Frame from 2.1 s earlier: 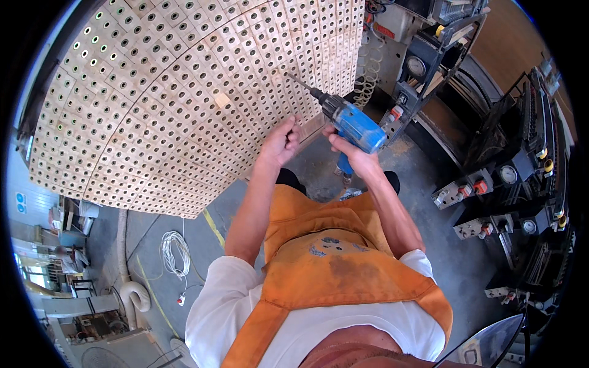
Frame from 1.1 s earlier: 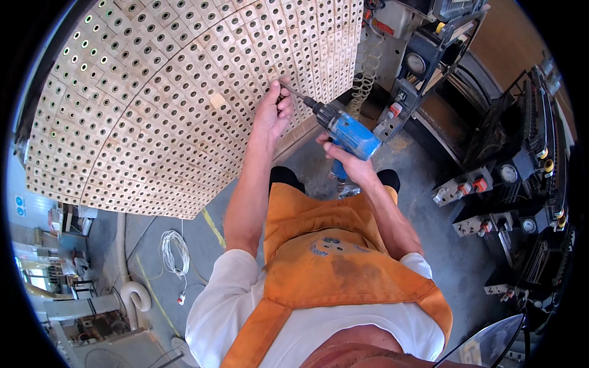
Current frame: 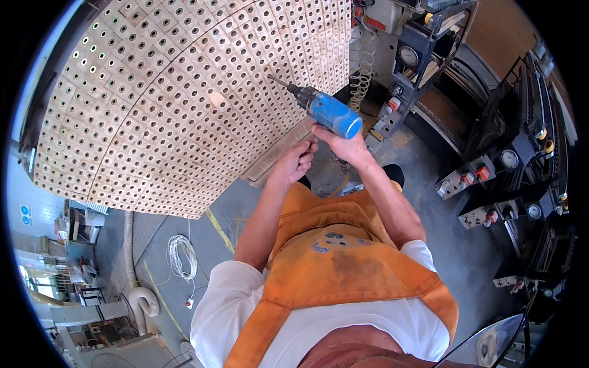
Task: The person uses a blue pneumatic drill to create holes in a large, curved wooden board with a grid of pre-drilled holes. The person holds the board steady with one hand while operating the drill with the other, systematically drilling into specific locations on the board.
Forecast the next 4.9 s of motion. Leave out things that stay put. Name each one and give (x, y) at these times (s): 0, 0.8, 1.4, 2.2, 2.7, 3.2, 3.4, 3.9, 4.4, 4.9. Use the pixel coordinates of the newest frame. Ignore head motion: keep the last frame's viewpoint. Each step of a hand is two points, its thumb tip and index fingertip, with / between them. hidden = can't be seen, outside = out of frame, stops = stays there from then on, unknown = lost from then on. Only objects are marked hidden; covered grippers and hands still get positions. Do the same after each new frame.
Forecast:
blue pneumatic drill: (329, 114) (355, 134) (393, 145) (367, 124) (363, 121) (362, 112) (368, 117) (380, 128) (366, 111) (383, 123)
left hand: (306, 140)/(314, 142) (291, 124)/(300, 125) (324, 96)/(332, 101) (315, 80)/(323, 77) (319, 90)/(325, 94) (326, 124)/(332, 128) (317, 103)/(323, 107) (323, 79)/(329, 85) (327, 93)/(333, 99) (318, 83)/(325, 85)
right hand: (313, 131)/(314, 122) (334, 145)/(334, 132) (378, 152)/(373, 146) (350, 126)/(347, 122) (348, 125)/(346, 119) (346, 119)/(344, 114) (351, 122)/(349, 115) (364, 132)/(361, 127) (351, 116)/(349, 111) (365, 128)/(363, 121)

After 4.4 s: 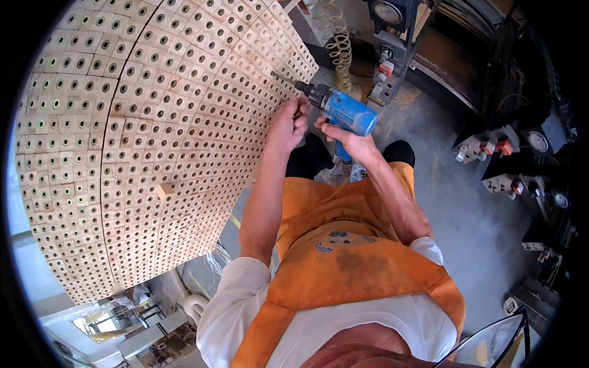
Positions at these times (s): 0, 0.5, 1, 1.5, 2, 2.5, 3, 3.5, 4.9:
blue pneumatic drill: (345, 113) (370, 126) (368, 127) (355, 108) (353, 102) (382, 129) (382, 131) (384, 129) (360, 95)
left hand: (293, 97)/(303, 101) (276, 92)/(286, 89) (284, 77)/(294, 80) (304, 103)/(310, 96) (309, 133)/(314, 127) (304, 117)/(313, 116) (295, 81)/(306, 84) (295, 82)/(307, 84) (313, 110)/(324, 111)
right hand: (325, 127)/(323, 118) (346, 140)/(343, 128) (346, 139)/(342, 129) (333, 120)/(330, 112) (333, 117)/(330, 107) (361, 142)/(359, 130) (361, 144)/(358, 132) (365, 142)/(362, 131) (338, 108)/(337, 101)

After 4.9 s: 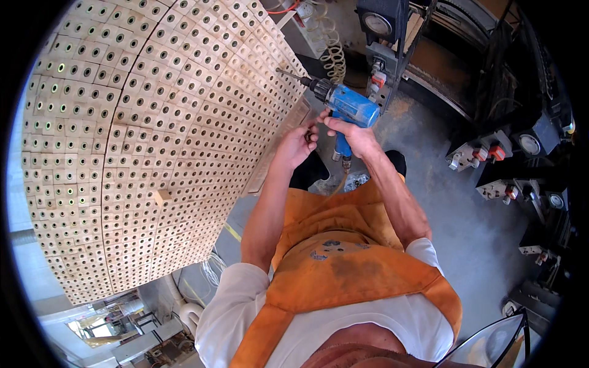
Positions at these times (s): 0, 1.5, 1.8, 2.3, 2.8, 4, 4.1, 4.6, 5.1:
blue pneumatic drill: (349, 106) (355, 95) (356, 94) (364, 101) (379, 108) (369, 95) (375, 101) (367, 92) (365, 83)
left hand: (305, 121)/(315, 122) (295, 76)/(303, 73) (302, 98)/(309, 101) (285, 77)/(293, 76) (296, 69)/(305, 75) (288, 74)/(296, 74) (283, 69)/(291, 69) (291, 52)/(300, 51) (289, 52)/(296, 47)
right hand: (328, 119)/(326, 113) (336, 111)/(335, 102) (335, 108)/(334, 100) (344, 115)/(342, 105) (360, 124)/(356, 112) (349, 110)/(347, 99) (356, 116)/(353, 105) (348, 106)/(345, 96) (347, 94)/(344, 87)

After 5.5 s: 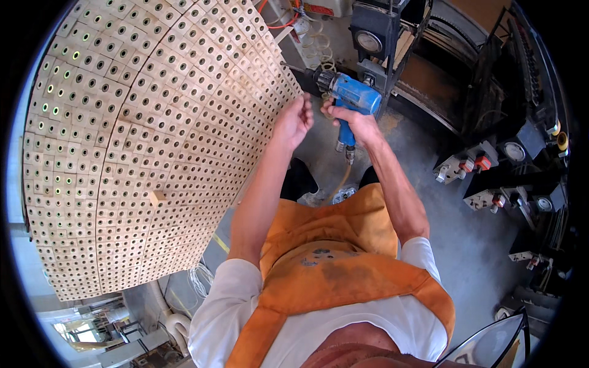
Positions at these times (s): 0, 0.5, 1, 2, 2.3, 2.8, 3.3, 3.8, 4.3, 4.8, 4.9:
blue pneumatic drill: (351, 95) (350, 90) (377, 142) (415, 224) (407, 210) (385, 199) (377, 201) (374, 199) (378, 191) (387, 202) (391, 218)
handful of brass threaded inserts: hidden hidden hidden hidden hidden hidden hidden hidden (331, 182) (318, 224) (321, 238)
left hand: (300, 98)/(307, 97) (316, 246)/(321, 249) (314, 255)/(316, 249) (330, 218)/(329, 217) (344, 212)/(347, 207) (349, 215)/(353, 210) (342, 216)/(341, 217) (340, 216)/(337, 219) (339, 175)/(342, 182) (327, 212)/(333, 220) (331, 227)/(336, 233)
right hand: (331, 107)/(330, 99) (330, 104)/(327, 95) (360, 145)/(358, 141) (414, 227)/(414, 217) (404, 219)/(401, 210) (371, 203)/(371, 200) (365, 203)/(365, 201) (363, 202)/(364, 199) (367, 194)/(368, 188) (376, 204)/(378, 197) (379, 218)/(381, 210)

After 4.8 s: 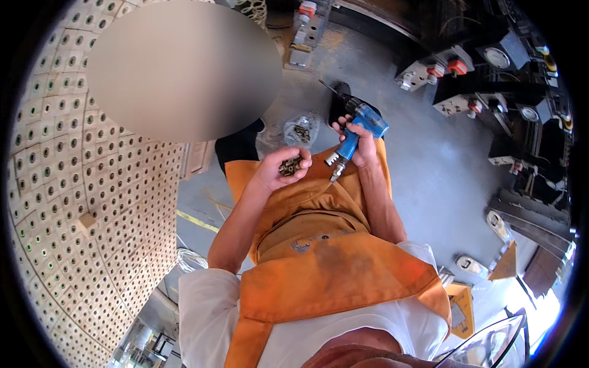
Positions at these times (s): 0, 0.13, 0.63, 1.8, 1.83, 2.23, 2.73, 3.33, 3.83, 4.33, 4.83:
blue pneumatic drill: (362, 121) (372, 138) (365, 131) (428, 180) (427, 180) (429, 179) (419, 159) (400, 148) (392, 116) (350, 98) (339, 63)
handful of brass threaded inserts: (290, 167) (298, 182) (307, 159) hidden hidden hidden (380, 104) (391, 123) (210, 65) (206, 84) (221, 49)
single brass threaded insert: hidden hidden hidden (383, 89) (383, 89) (386, 95) (392, 106) hidden hidden hidden hidden
left hand: (296, 149)/(307, 157) (306, 166)/(314, 172) (312, 143)/(325, 144) (381, 88)/(375, 91) (380, 86)/(374, 89) (380, 84)/(371, 83) (389, 101)/(388, 105) (402, 93)/(415, 97) (204, 44)/(219, 30) (194, 51)/(213, 49) (215, 21)/(229, 21)
right hand: (349, 126)/(349, 118) (358, 141)/(358, 131) (350, 135)/(347, 126) (427, 174)/(423, 164) (428, 174)/(423, 164) (427, 166)/(425, 156) (417, 151)/(419, 142) (386, 149)/(387, 137) (352, 136)/(347, 111) (325, 117)/(312, 99) (311, 81)/(301, 67)

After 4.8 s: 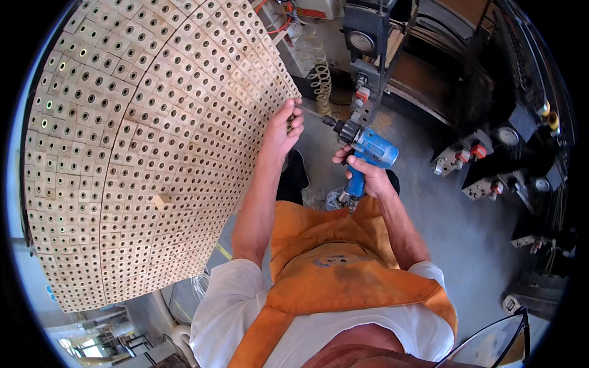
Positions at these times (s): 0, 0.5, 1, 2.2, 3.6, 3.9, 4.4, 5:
blue pneumatic drill: (369, 148) (348, 109) (348, 104) (357, 114) (338, 107) (337, 107) (351, 120) (339, 119)
handful of brass threaded inserts: (291, 121) (284, 96) (279, 102) (274, 108) (286, 140) (276, 131) (271, 116) (271, 108)
left hand: (290, 100)/(299, 102) (278, 78)/(285, 73) (277, 88)/(284, 82) (267, 91)/(278, 91) (282, 123)/(291, 123) (270, 111)/(280, 109) (263, 96)/(273, 94) (263, 90)/(274, 87)
right hand: (347, 159)/(343, 148) (330, 119)/(327, 113) (328, 117)/(325, 111) (339, 129)/(335, 120) (320, 121)/(317, 114) (318, 120)/(316, 114) (332, 134)/(328, 125) (321, 134)/(319, 127)

